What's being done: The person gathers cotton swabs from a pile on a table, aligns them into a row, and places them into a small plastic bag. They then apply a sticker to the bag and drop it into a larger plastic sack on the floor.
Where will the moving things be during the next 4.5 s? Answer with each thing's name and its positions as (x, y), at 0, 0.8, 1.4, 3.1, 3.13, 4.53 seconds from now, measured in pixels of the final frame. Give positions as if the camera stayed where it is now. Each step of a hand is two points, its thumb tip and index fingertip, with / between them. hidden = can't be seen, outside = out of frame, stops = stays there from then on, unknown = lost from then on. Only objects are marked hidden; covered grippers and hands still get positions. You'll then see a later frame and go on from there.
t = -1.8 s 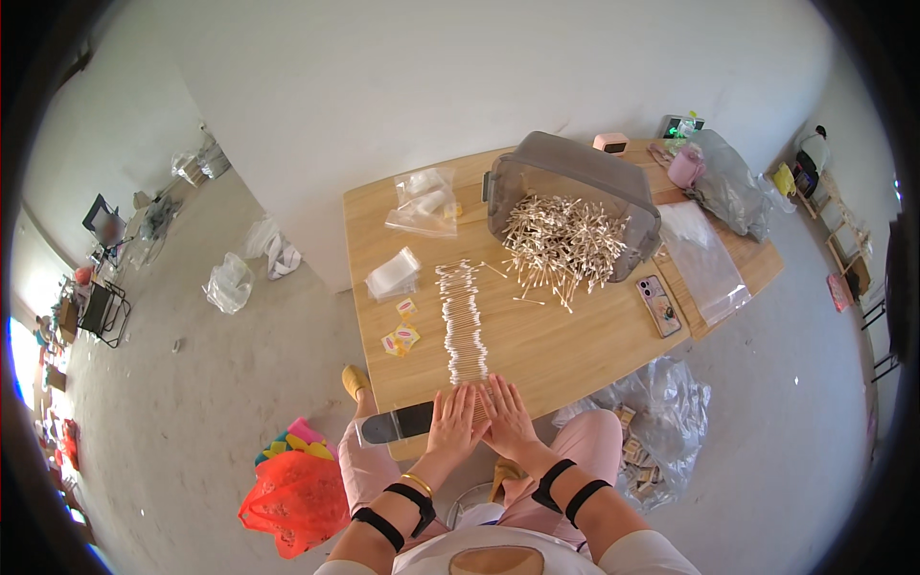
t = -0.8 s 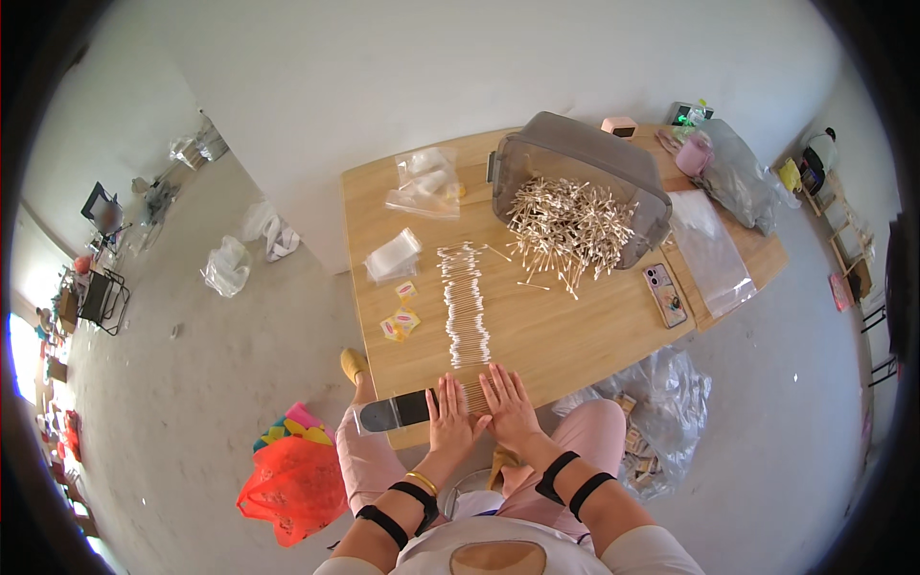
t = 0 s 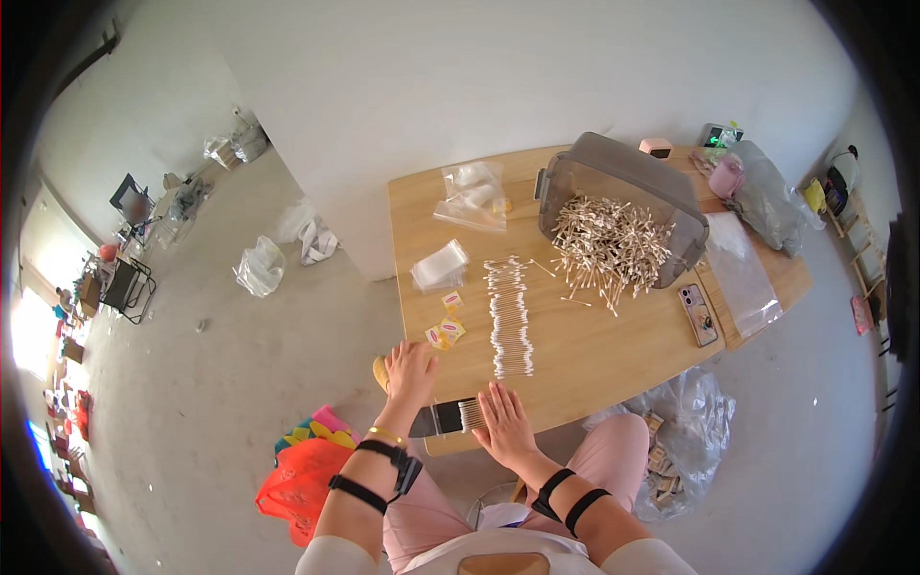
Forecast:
small yellow and white label: (436, 336) (440, 334) (432, 327) (469, 411) (470, 411) hidden
bunch of cotton swabs: (473, 414) (470, 416) hidden (471, 410) (472, 410) (452, 413)
left hand: (434, 362)/(426, 345) (445, 341)/(435, 333) (424, 330)/(419, 330) (469, 412)/(463, 397) (469, 412)/(463, 397) (434, 418)/(426, 419)

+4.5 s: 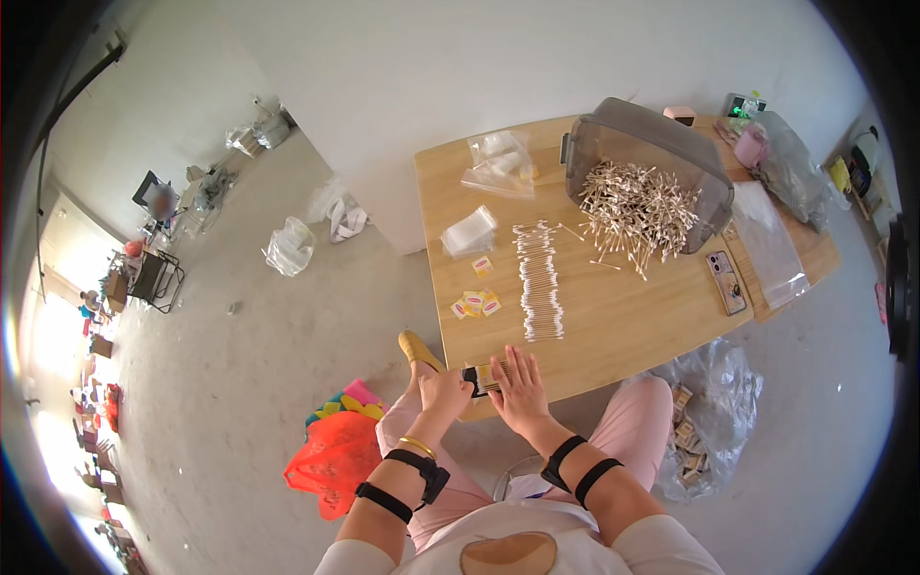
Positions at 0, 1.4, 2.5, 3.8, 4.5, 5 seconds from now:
bunch of cotton swabs: (484, 379) (459, 387) stops
bunch of cotton swabs: hidden (542, 329) (545, 326) (551, 351) (544, 360) (546, 360)
left hand: (466, 384)/(459, 387) (446, 380)/(422, 372) (563, 372)/(540, 332) (559, 378)/(537, 340) (555, 380)/(529, 343) (556, 386)/(537, 347)
right hand: (491, 392)/(497, 358) (536, 353)/(540, 325) (560, 328)/(552, 314) (567, 342)/(566, 318) (542, 375)/(556, 334) (544, 376)/(555, 332)

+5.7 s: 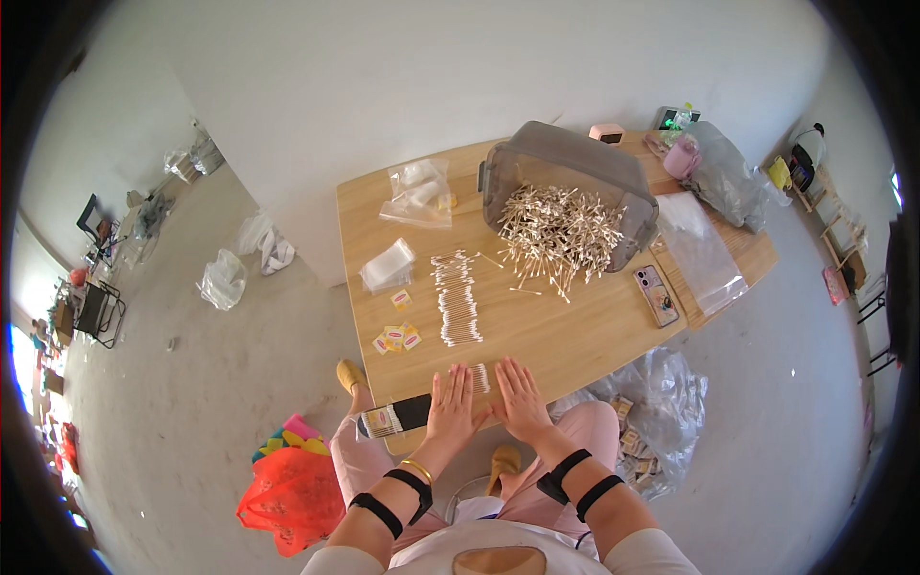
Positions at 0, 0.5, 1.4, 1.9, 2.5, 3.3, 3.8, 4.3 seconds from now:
small yellow and white label: (382, 420) (382, 420) (392, 416) (397, 415) (400, 413) (383, 420) stops
bunch of cotton swabs: (473, 380) (464, 384) (419, 410) (412, 412) (406, 413) hidden hidden hidden
bunch of cotton swabs: hidden hidden hidden hidden hidden (467, 329) (464, 341) (469, 362)
right hand: (491, 402)/(500, 364) (467, 401)/(477, 362) (420, 429)/(426, 386) (411, 434)/(416, 391) (410, 436)/(411, 395) (482, 333)/(470, 316) (480, 341)/(469, 329) (483, 358)/(472, 346)

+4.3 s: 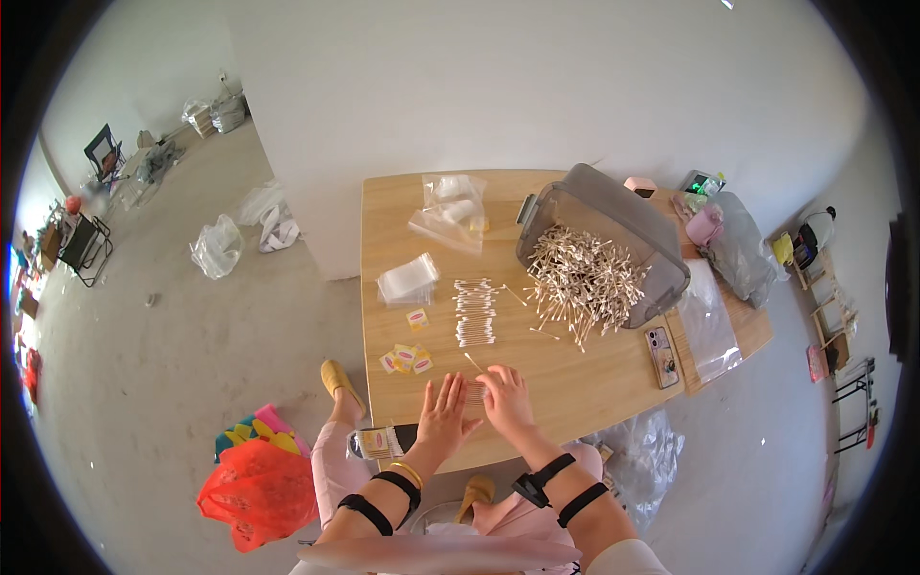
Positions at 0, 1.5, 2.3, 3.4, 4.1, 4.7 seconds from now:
bunch of cotton swabs: (474, 394) (464, 403) (417, 433) (392, 438) hidden hidden
left hand: (480, 420)/(464, 381) (476, 422)/(446, 385) (357, 414)/(360, 426) (356, 417)/(361, 426) (427, 420)/(418, 407) (448, 425)/(440, 414)
right hand: (489, 393)/(480, 378) (467, 422)/(482, 384) (420, 451)/(435, 409) (394, 465)/(403, 421) (490, 362)/(493, 355) (485, 330)/(483, 324)

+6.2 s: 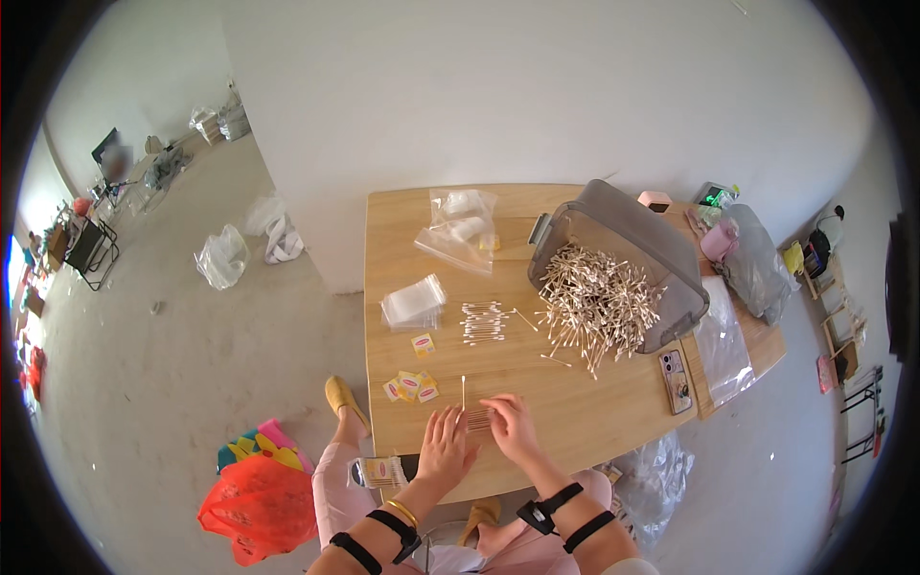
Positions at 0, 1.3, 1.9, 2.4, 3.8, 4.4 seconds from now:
bunch of cotton swabs: (476, 418) hidden (480, 431) (479, 431) (477, 439) (421, 464)
right hand: (491, 416)/(485, 405) (519, 433)/(520, 412) (502, 442)/(516, 410) (479, 453)/(506, 412) (469, 456)/(493, 416) (427, 475)/(445, 436)

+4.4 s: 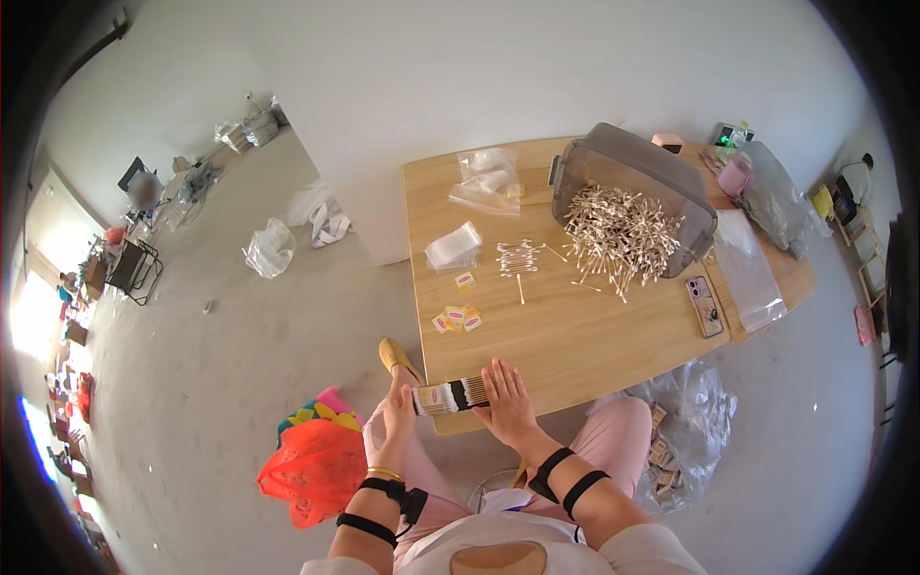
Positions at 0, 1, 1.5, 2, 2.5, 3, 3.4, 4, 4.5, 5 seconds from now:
small clear plastic bag: (431, 400) (431, 400) (432, 399) (434, 395) (431, 394) (433, 395) (425, 393) (365, 402) (378, 422) (421, 469)
small yellow and white label: (431, 398) (434, 397) (435, 396) (442, 391) (440, 391) (441, 391) (433, 389) (372, 397) (382, 419) hidden
bunch of cotton swabs: (469, 392) (456, 395) (439, 398) hidden hidden hidden hidden hidden hidden hidden
left hand: (406, 382)/(398, 380) (398, 383)/(410, 396) (409, 383)/(412, 394) (434, 392)/(430, 393) (443, 390)/(440, 393) (446, 391)/(443, 392) (440, 387)/(439, 388) (375, 396)/(384, 392) (391, 419)/(398, 400) (421, 429)/(420, 420)
right hand: (475, 407)/(490, 366) (458, 416)/(473, 375) (447, 419)/(457, 378) (456, 400)/(461, 380) (457, 399)/(453, 382) (470, 397)/(463, 390) (464, 397)/(455, 390) (397, 399)/(396, 393) (409, 392)/(412, 387) (437, 415)/(441, 412)

